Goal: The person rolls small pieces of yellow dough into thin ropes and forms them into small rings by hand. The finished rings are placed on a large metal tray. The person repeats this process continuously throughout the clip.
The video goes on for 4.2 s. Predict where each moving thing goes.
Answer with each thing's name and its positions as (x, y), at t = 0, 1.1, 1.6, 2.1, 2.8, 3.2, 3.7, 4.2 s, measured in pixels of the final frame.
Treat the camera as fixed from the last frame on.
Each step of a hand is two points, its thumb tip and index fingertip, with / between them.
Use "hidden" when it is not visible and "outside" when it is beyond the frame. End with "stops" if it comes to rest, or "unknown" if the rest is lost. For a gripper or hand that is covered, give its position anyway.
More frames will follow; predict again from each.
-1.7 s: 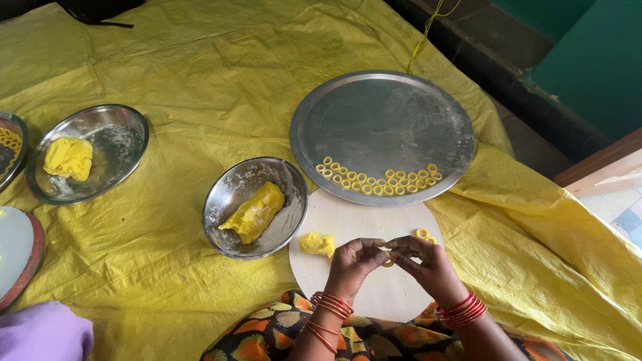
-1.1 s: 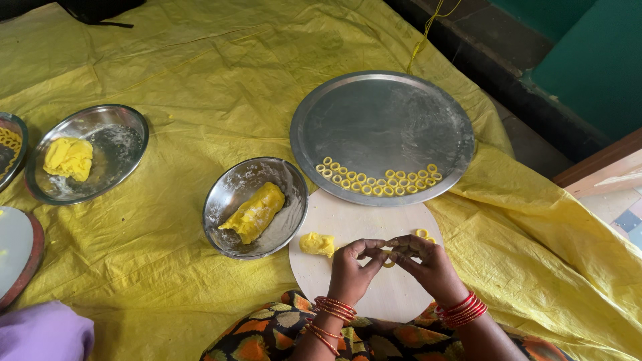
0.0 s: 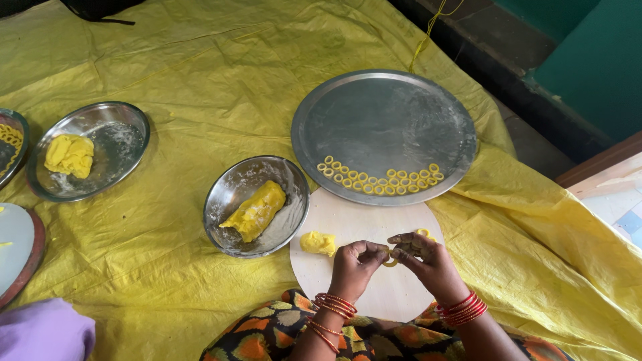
small yellow dough ring: (389, 259) (389, 258) (388, 257) (387, 256) (394, 247) (431, 217) (421, 225) (424, 221)
left hand: (385, 254)/(386, 251) (384, 249)/(383, 245) (382, 247)/(383, 244) (379, 245)/(384, 242) (378, 245)/(381, 237) (366, 241)/(367, 232) (369, 242)/(369, 234) (364, 241)/(365, 233)
right hand: (396, 255)/(393, 242) (397, 255)/(394, 242) (397, 255)/(394, 243) (394, 258)/(390, 246) (401, 248)/(400, 238) (434, 213)/(436, 208) (425, 220)/(424, 216) (429, 224)/(429, 214)

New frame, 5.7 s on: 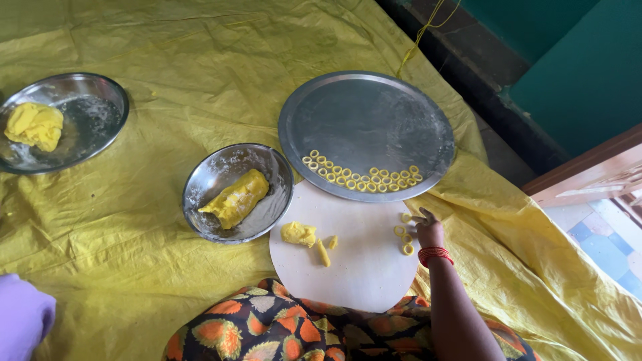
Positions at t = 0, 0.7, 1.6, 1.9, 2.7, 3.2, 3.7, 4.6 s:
small yellow dough piece: hidden hidden (363, 245) (371, 251) (387, 239) (403, 227) (405, 224) hidden
left hand: (213, 283)/(203, 261) (226, 298)/(218, 272) (358, 246)/(355, 236) (364, 255)/(364, 250) (357, 243)/(359, 238) (331, 245)/(329, 240) (334, 258)/(338, 243) (310, 213)/(342, 193)
right hand: (418, 224)/(420, 206) (358, 234)/(355, 221) (373, 249)/(369, 241) (375, 261)/(372, 243) (394, 244)/(388, 237) (409, 232)/(405, 229) (420, 226)/(408, 224) (347, 287)/(350, 252)

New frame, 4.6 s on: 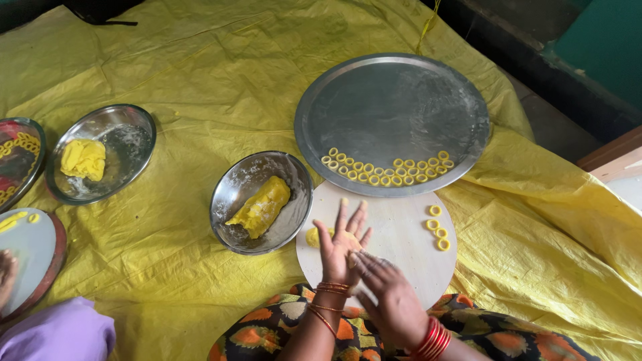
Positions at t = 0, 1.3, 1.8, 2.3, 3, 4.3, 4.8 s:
small yellow dough piece: hidden hidden (351, 262) (366, 246) hidden (358, 244) (359, 249)
left hand: (311, 222)/(345, 196) (318, 235)/(353, 215) (304, 226)/(358, 203) (362, 225)/(371, 225) (366, 238)/(366, 227) (336, 218)/(339, 213) (338, 219)/(341, 214)
right hand: (357, 293)/(357, 256) (354, 308)/(357, 251) (378, 261)/(373, 248) (382, 252)/(384, 244) (387, 238)/(390, 229) (372, 252)/(370, 247) (363, 265)/(361, 260)

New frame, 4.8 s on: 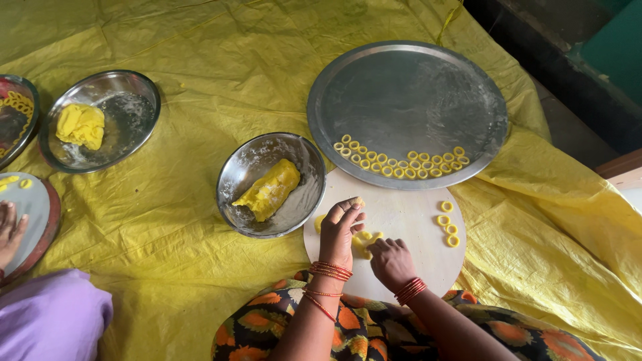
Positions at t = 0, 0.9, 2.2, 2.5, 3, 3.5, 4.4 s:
small yellow dough piece: (369, 239) hidden (373, 234) (381, 237) hidden hidden (399, 243)
left hand: (356, 207)/(358, 202) (357, 206)/(360, 202) (333, 208)/(382, 192) (337, 214)/(388, 194) (330, 218)/(370, 190) (312, 210)/(343, 179) (353, 223)/(417, 213)
right hand: (373, 255)/(370, 250) (377, 254)/(370, 225) (384, 245)/(381, 232) (394, 242)/(405, 198) (374, 289)/(384, 227) (359, 322)/(356, 252) (401, 263)/(410, 203)

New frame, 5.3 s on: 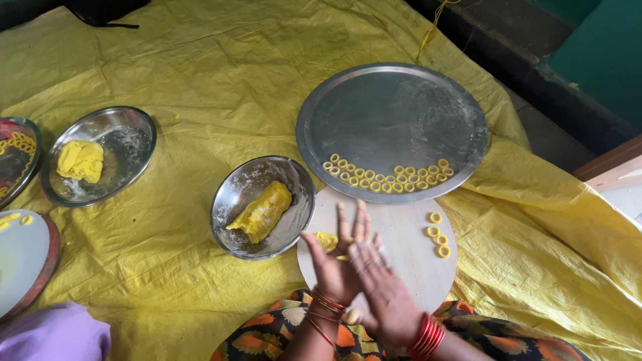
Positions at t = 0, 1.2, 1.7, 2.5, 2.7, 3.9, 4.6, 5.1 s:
small yellow dough piece: (343, 258) (332, 257) (369, 246) (340, 254) (335, 262) hidden (335, 255) (345, 254)
left hand: (294, 234)/(340, 199) (293, 232)/(334, 197) (319, 236)/(374, 209) (307, 232)/(353, 210) (288, 233)/(343, 205) (330, 230)/(358, 209) (286, 232)/(332, 194) (303, 238)/(344, 202)
right hand: (345, 312)/(358, 246) (337, 327)/(348, 253) (366, 285)/(381, 221) (354, 307)/(354, 246) (390, 283)/(352, 256) (354, 310)/(356, 246) (359, 309)/(363, 242) (343, 305)/(361, 238)

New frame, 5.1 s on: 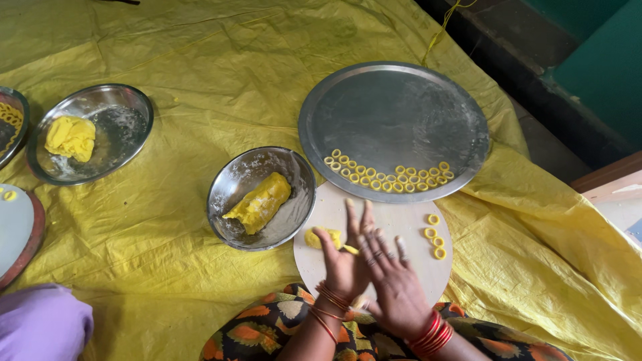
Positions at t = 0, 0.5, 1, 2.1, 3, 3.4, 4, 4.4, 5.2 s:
small yellow dough piece: (350, 249) (361, 251) (329, 250) (364, 246) (344, 246) (348, 246) (344, 260) (338, 257) (330, 252)
left hand: (309, 230)/(351, 197) (314, 234)/(365, 205) (290, 225)/(338, 191) (320, 231)/(371, 209) (299, 224)/(356, 196) (298, 226)/(354, 196) (294, 225)/(347, 193) (286, 222)/(337, 185) (277, 220)/(329, 196)
right hand: (347, 299)/(367, 233) (361, 280)/(377, 220) (354, 310)/(350, 246) (358, 279)/(374, 219) (342, 296)/(360, 234) (352, 293)/(366, 227) (366, 283)/(361, 245) (362, 278)/(365, 262) (370, 273)/(370, 261)

